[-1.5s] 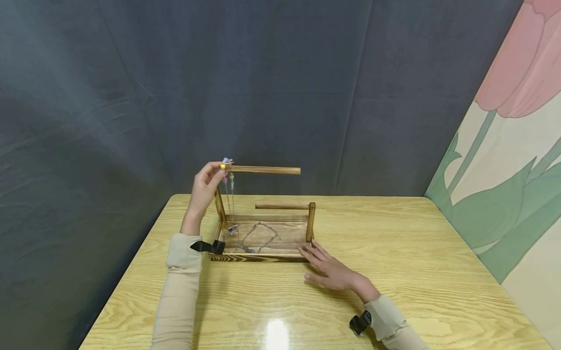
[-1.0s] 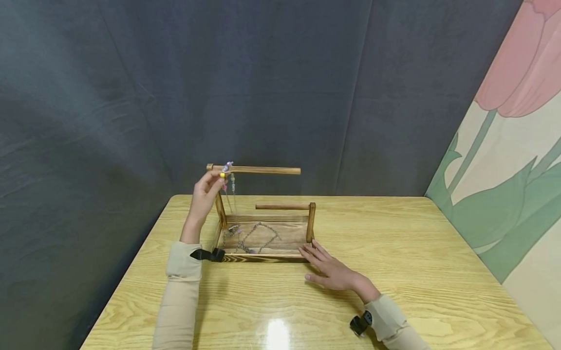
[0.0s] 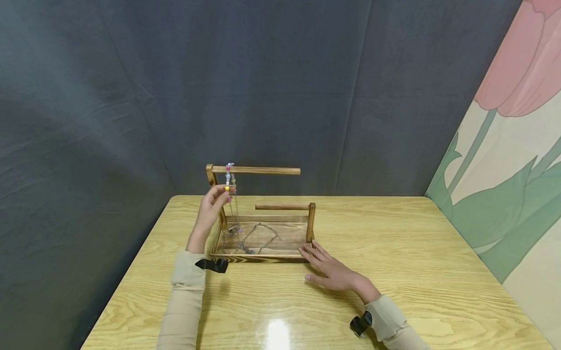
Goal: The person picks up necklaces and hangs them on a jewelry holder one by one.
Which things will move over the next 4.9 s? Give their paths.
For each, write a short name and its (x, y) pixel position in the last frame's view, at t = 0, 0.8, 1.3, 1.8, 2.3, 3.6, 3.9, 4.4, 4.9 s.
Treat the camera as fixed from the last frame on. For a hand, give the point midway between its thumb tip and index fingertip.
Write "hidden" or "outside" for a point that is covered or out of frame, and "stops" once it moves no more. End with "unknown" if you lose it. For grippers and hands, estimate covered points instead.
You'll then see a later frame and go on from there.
left hand: (236, 190) (235, 194) (234, 199) (238, 205) (244, 213) (252, 227) (254, 228) (257, 232) (259, 237)

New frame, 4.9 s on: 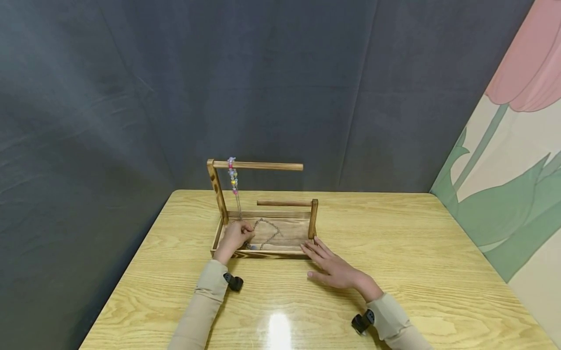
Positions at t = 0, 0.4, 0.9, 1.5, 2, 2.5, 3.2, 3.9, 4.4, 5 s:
left hand: (261, 233) (259, 235) (261, 233) (262, 227) (263, 221) (263, 218) (260, 211) (257, 208) (254, 206) (253, 201)

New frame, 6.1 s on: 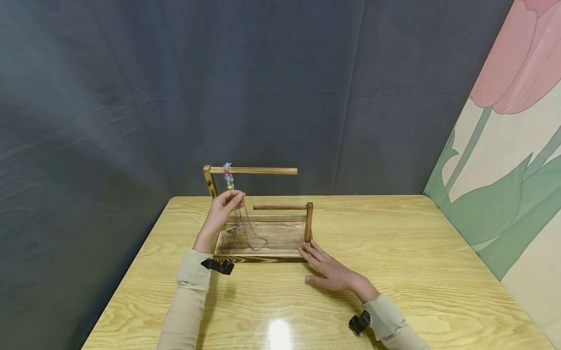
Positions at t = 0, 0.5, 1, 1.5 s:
silver chain necklace: (248, 226) (249, 222) (249, 219) (250, 213)
left hand: (249, 195) (250, 192) (251, 189) (252, 183)

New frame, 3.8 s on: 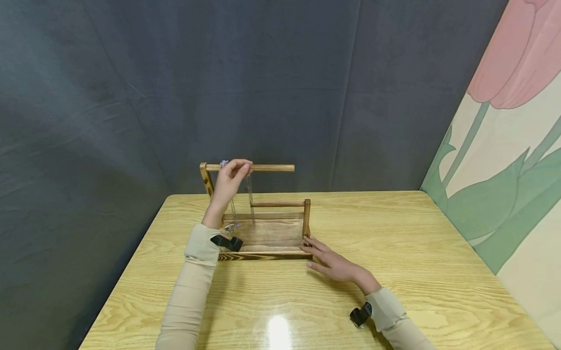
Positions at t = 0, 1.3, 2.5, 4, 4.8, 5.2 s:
silver chain necklace: (251, 193) (261, 194) (270, 195) (285, 194) (292, 193) (294, 192)
left hand: (256, 165) (266, 165) (279, 166) (296, 167) (303, 163) (304, 162)

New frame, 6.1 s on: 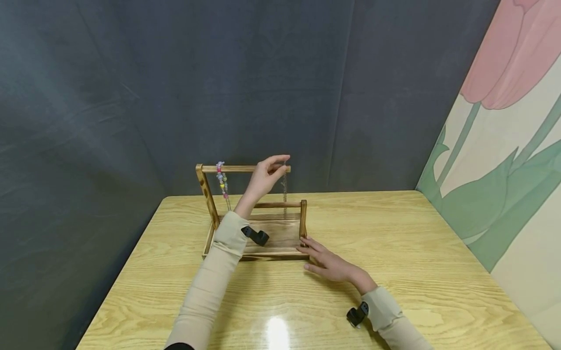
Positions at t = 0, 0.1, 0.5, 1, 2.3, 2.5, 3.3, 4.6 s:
silver chain necklace: (285, 191) (284, 191) (277, 190) (278, 192) (267, 193) (266, 194) (262, 194) (251, 196)
left hand: (294, 162) (293, 162) (288, 162) (286, 164) (275, 166) (272, 167) (266, 168) (255, 168)

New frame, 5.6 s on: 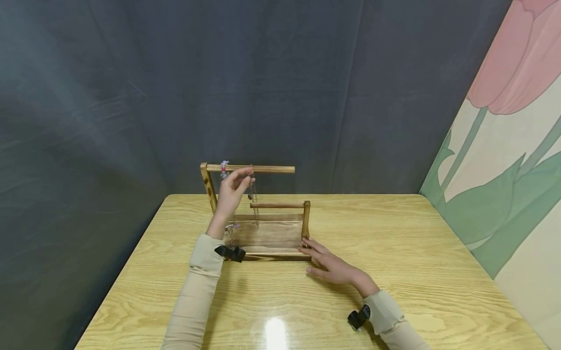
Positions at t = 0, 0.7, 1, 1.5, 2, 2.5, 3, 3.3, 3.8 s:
left hand: (257, 174) (257, 177) (255, 179) (251, 185) (247, 191) (245, 197) (243, 201) (242, 204) (241, 207)

